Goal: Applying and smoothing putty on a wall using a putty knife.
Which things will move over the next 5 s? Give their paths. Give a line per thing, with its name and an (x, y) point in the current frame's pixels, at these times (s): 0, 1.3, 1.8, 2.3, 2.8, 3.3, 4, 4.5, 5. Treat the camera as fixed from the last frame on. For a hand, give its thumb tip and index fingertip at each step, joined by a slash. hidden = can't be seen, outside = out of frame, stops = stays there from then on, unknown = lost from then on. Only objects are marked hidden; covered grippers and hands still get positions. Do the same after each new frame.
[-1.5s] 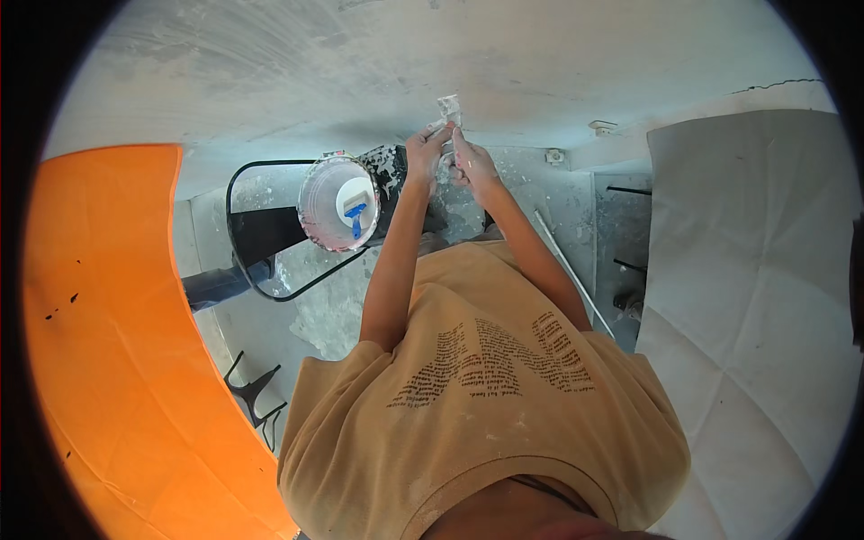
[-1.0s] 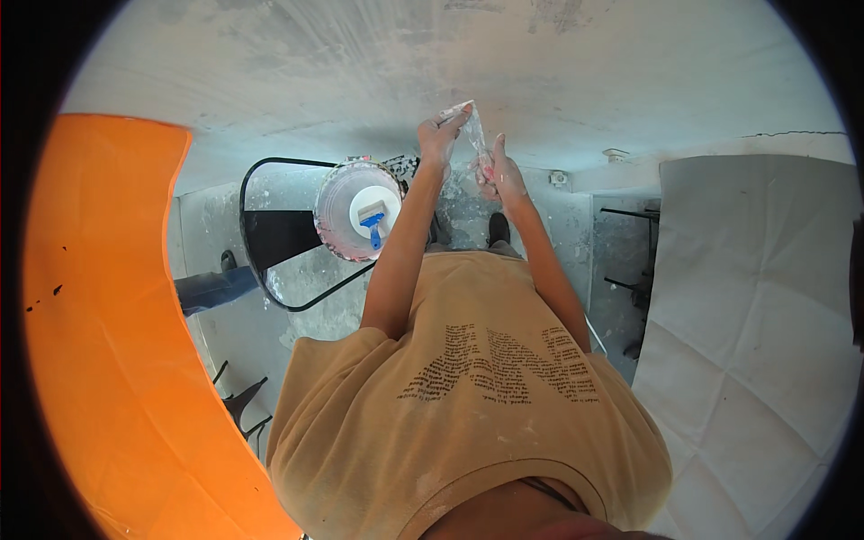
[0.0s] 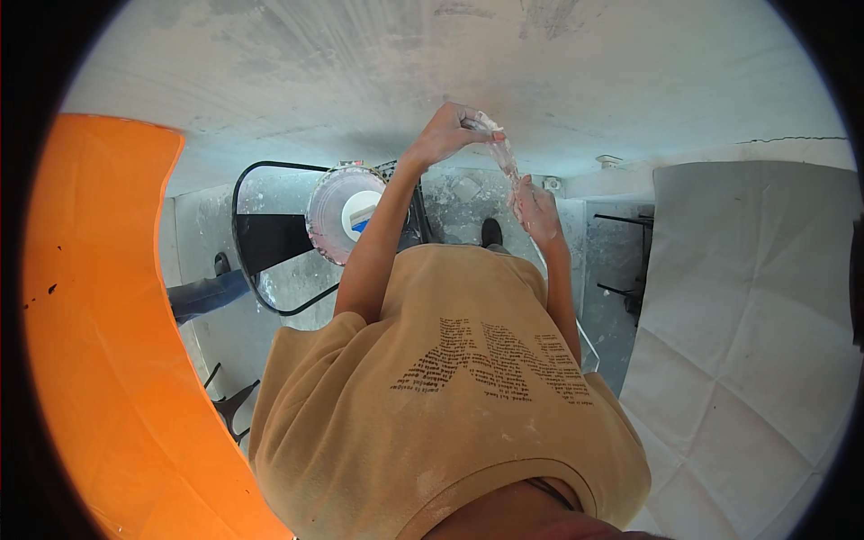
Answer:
narrow metal putty knife: (510, 170) (517, 174) (552, 202) (564, 211) (571, 222) (576, 232) (580, 231) (577, 205) (568, 136)
left hand: (499, 136)/(492, 135) (474, 113)/(464, 109) (489, 137)/(480, 135) (498, 143)/(494, 139) (598, 119)/(586, 112) (671, 55)/(672, 70) (694, 87)/(706, 73) unknown
right hand: (526, 175)/(512, 207) (550, 173)/(517, 209) (576, 205)/(541, 231) (587, 214)/(551, 236) (590, 229)/(555, 247) (592, 238)/(561, 254) (597, 233)/(566, 250) (595, 210)/(560, 224) (579, 154)/(563, 159)

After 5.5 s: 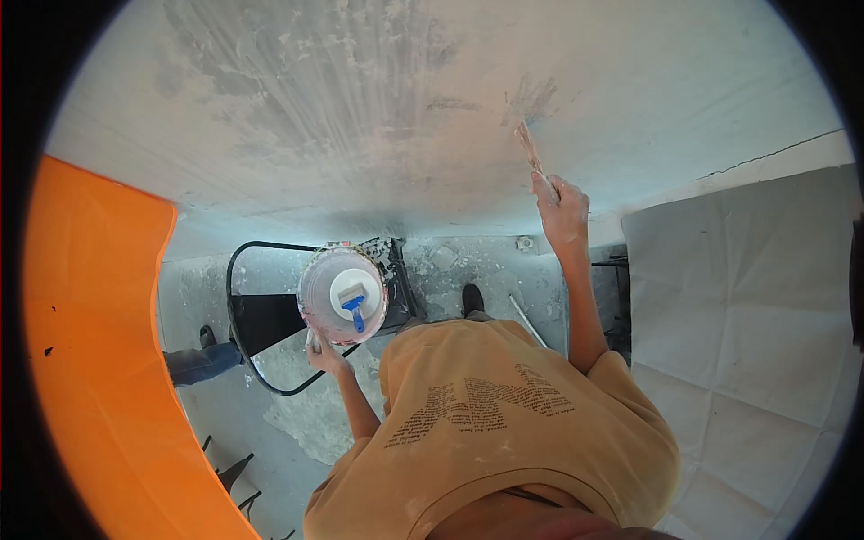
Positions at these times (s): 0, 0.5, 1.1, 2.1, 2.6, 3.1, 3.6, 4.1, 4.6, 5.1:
narrow metal putty knife: (535, 161) (537, 149) (557, 208) (589, 259) (447, 127) (656, 292) (612, 409) (431, 133) (429, 132) (646, 401)
left hand: (316, 332)/(314, 329) (343, 291)/(339, 290) (341, 303)/(341, 298) (392, 253)/(393, 252) (318, 356)/(318, 347) (415, 242)/(414, 238) (518, 234)/(516, 232) (339, 312)/(338, 307) (324, 315)/(327, 311) (505, 238)/(503, 237)
right hand: (540, 179)/(544, 194) (537, 170)/(537, 184) (567, 219)/(555, 224) (604, 263)/(592, 287) (466, 124)/(468, 158) (663, 302)/(642, 318) (613, 421)/(588, 425) (445, 144)/(455, 148) (447, 142)/(447, 151) (644, 414)/(622, 416)

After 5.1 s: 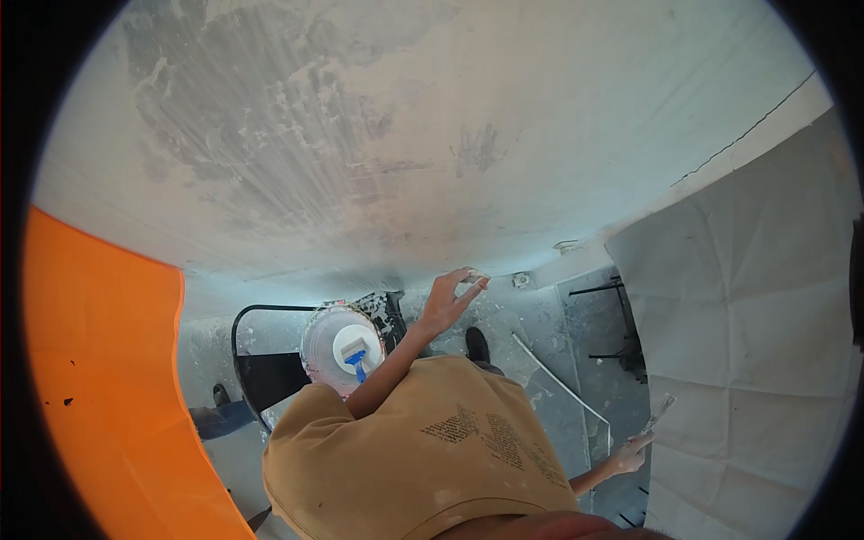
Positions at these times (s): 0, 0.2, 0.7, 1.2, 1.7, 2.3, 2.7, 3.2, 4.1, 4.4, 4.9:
narrow metal putty knife: (653, 420) (629, 439) (481, 172) (416, 245) (454, 306) (461, 314) (462, 321) (461, 332) (471, 329) stops
left hand: (484, 283)/(483, 282) (497, 298)/(495, 295) (301, 351)/(305, 346) (305, 381)/(308, 374) (408, 309)/(412, 298) (468, 291)/(470, 280) (466, 291)/(468, 277) (468, 302)/(474, 280) (474, 300)/(490, 282) stops
right hand: (652, 433)/(631, 438) (634, 446)/(612, 451) (499, 171)/(510, 202) (439, 229)/(438, 219) (483, 295)/(487, 283) (489, 302)/(480, 286) (493, 303)/(478, 282) (490, 316)/(482, 287) (498, 311)/(490, 282) stops

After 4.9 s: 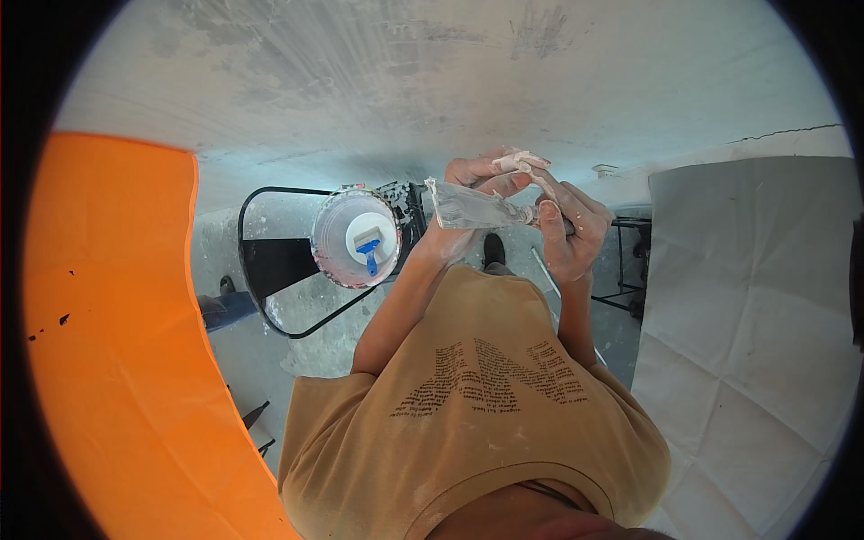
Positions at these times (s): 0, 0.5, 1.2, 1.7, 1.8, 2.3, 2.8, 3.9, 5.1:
narrow metal putty knife: (510, 213) (505, 216) (507, 223) (505, 221) (504, 224) (515, 227) (514, 236) stops
left hand: (518, 179)/(542, 167) (509, 182)/(540, 169) (514, 186)/(542, 176) (524, 189)/(543, 175) (524, 187)/(544, 174) (516, 197)/(534, 180) (509, 209)/(530, 185) (508, 206)/(529, 182) (509, 206)/(531, 189)
right hand: (541, 200)/(539, 165) (536, 204)/(536, 165) (543, 210)/(537, 172) (540, 208)/(536, 170) (539, 207)/(536, 168) (552, 207)/(543, 181) (549, 214)/(540, 191) (547, 214)/(539, 192) (545, 222)/(536, 200)

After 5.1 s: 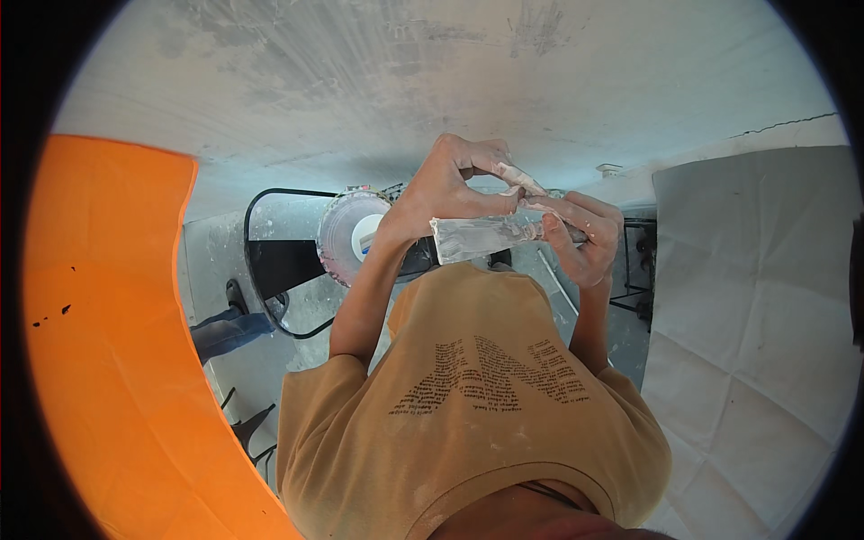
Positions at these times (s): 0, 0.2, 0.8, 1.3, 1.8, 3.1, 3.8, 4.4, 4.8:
narrow metal putty knife: (517, 231) (516, 222) (513, 195) (533, 134) (542, 55) (551, 67) (567, 20) (556, 22) (541, 62)
left hand: (513, 199)/(535, 182) (511, 197)/(530, 181) (475, 163)/(493, 145) (400, 163)/(407, 166) (375, 168)/(370, 179) (386, 151)/(387, 160) (382, 162)/(383, 169) (387, 165)/(388, 175) (430, 156)/(438, 159)

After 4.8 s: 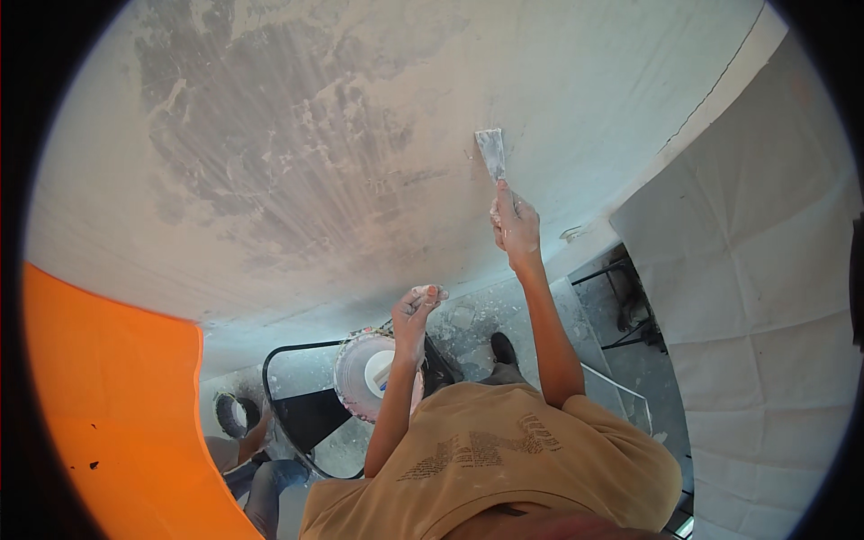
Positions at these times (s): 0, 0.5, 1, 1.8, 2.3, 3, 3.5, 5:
narrow metal putty knife: (498, 175) (496, 158) (504, 182) (511, 203) (519, 164) (516, 194) (515, 193) (521, 212)
left hand: (432, 289)/(438, 289) (427, 291)/(435, 294) (412, 296)/(420, 297) (402, 306)/(409, 307) (364, 329)/(371, 326) (379, 316)/(388, 316) (397, 315)/(405, 317) (383, 353)/(389, 350)
right hand: (501, 183)/(498, 215) (496, 155)/(493, 190) (507, 178)/(505, 210) (516, 206)/(512, 233) (519, 174)/(511, 201) (518, 193)/(515, 222) (521, 198)/(519, 227) (530, 191)/(521, 222)

